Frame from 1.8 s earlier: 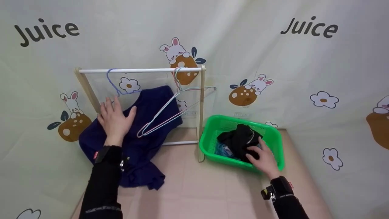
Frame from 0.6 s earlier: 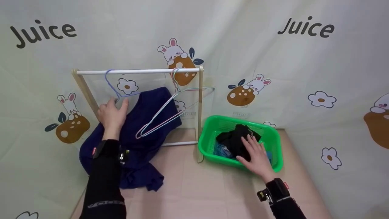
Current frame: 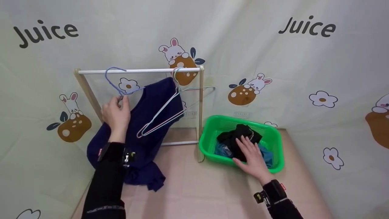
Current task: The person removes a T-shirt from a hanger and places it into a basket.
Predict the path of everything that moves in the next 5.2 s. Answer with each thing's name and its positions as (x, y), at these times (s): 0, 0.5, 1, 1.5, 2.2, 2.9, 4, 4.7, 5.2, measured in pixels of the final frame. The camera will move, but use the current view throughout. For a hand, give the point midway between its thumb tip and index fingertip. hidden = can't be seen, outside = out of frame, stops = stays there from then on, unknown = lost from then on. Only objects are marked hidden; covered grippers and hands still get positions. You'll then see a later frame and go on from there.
navy blue T-shirt: (141, 129) (145, 141) (147, 150) (150, 157) (159, 161) (176, 168) (187, 166) (186, 172) (186, 173)
blue wire hanger: (123, 96) (127, 113) (126, 129) (126, 147) (145, 155) (172, 154) (167, 148) (178, 152) (178, 144)
left hand: (121, 99) (123, 117) (123, 134) (124, 152) (149, 161) (173, 160) (159, 151) (169, 151) (166, 142)
right hand: (233, 151) (228, 154) (223, 156) (216, 160) (208, 162) (209, 167) (238, 154) (225, 161) (222, 162)

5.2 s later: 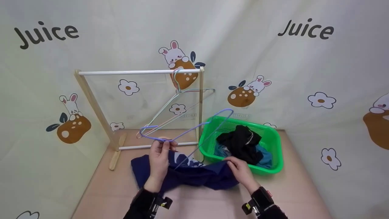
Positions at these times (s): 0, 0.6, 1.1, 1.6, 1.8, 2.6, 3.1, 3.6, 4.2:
blue wire hanger: (179, 145) (160, 134) (133, 126) (117, 121) (117, 120) (132, 108) (136, 101) (142, 105) (143, 106)
left hand: (167, 142) (147, 134) (115, 131) (98, 129) (99, 126) (126, 101) (133, 94) (138, 100) (134, 102)
right hand: (222, 163) (226, 164) (237, 163) (252, 160) (254, 159) (246, 163) (232, 164) (215, 175) (206, 181)

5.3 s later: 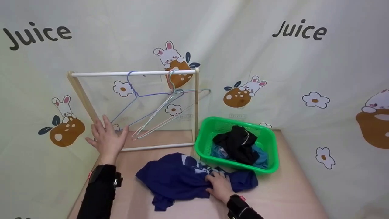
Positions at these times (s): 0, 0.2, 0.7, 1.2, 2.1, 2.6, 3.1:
navy blue T-shirt: (185, 178) (186, 179) (186, 179) (186, 175) (227, 127) (241, 107) (233, 133)
left hand: (113, 123) (105, 129) (108, 149) (126, 158) (151, 164) (152, 166) unknown
right hand: (204, 188) (206, 188) (209, 183) (210, 166) (249, 103) (267, 82) (246, 114)

